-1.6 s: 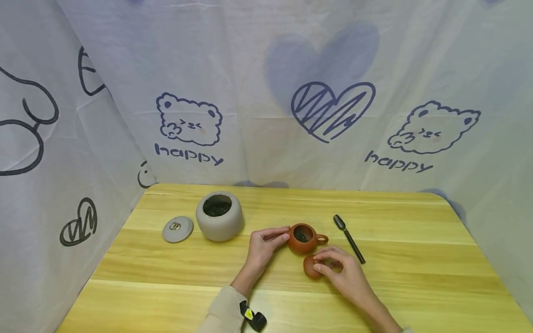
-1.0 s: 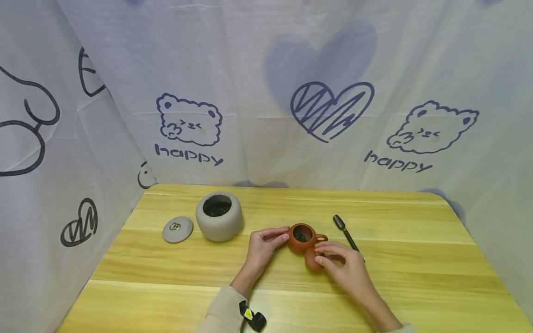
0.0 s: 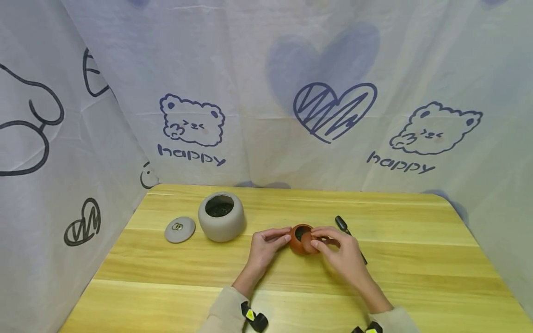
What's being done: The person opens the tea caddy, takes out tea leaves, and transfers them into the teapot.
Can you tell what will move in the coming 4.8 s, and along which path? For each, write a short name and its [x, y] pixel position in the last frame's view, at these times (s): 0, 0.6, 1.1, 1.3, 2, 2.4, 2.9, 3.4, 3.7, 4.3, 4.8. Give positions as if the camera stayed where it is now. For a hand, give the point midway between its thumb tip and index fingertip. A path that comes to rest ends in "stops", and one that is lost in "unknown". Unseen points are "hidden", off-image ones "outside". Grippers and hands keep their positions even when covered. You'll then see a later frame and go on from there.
left hand: [288, 229] [288, 229] [287, 228] [287, 229] [288, 229] [286, 230] [274, 221] [258, 209] [237, 203] [196, 200] [185, 206]
right hand: [306, 235] [301, 228] [299, 226] [299, 226] [300, 227] [300, 226] [299, 221] [290, 216] [278, 213] [255, 211] [244, 212]

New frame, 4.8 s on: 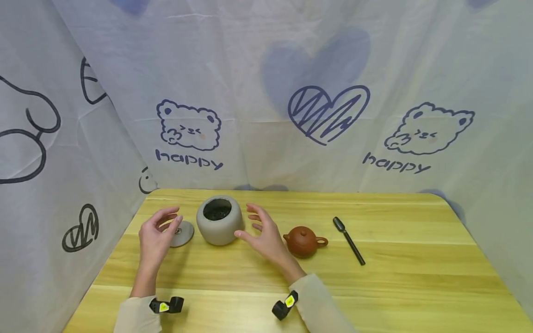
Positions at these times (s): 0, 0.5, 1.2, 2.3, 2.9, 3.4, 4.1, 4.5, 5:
gray tea caddy lid: [180, 233] [180, 233] [180, 233] [181, 233] [181, 233] [180, 225] [181, 215] [192, 214] [204, 215]
left hand: [183, 210] [179, 219] [178, 225] [180, 225] [179, 223] [177, 216] [176, 207] [187, 205] [200, 205]
right hand: [242, 214] [233, 212] stops

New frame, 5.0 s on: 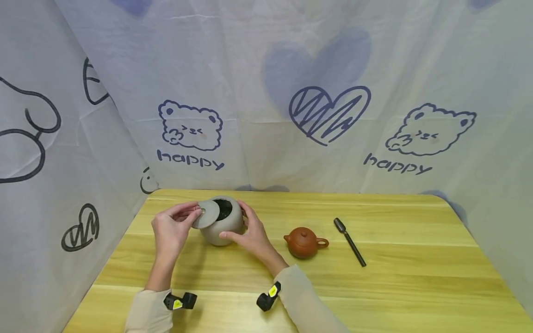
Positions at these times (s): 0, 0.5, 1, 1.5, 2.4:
gray tea caddy lid: [205, 214] [213, 211] [217, 209] stops
left hand: [200, 204] [209, 201] [214, 197] [217, 196] [212, 199]

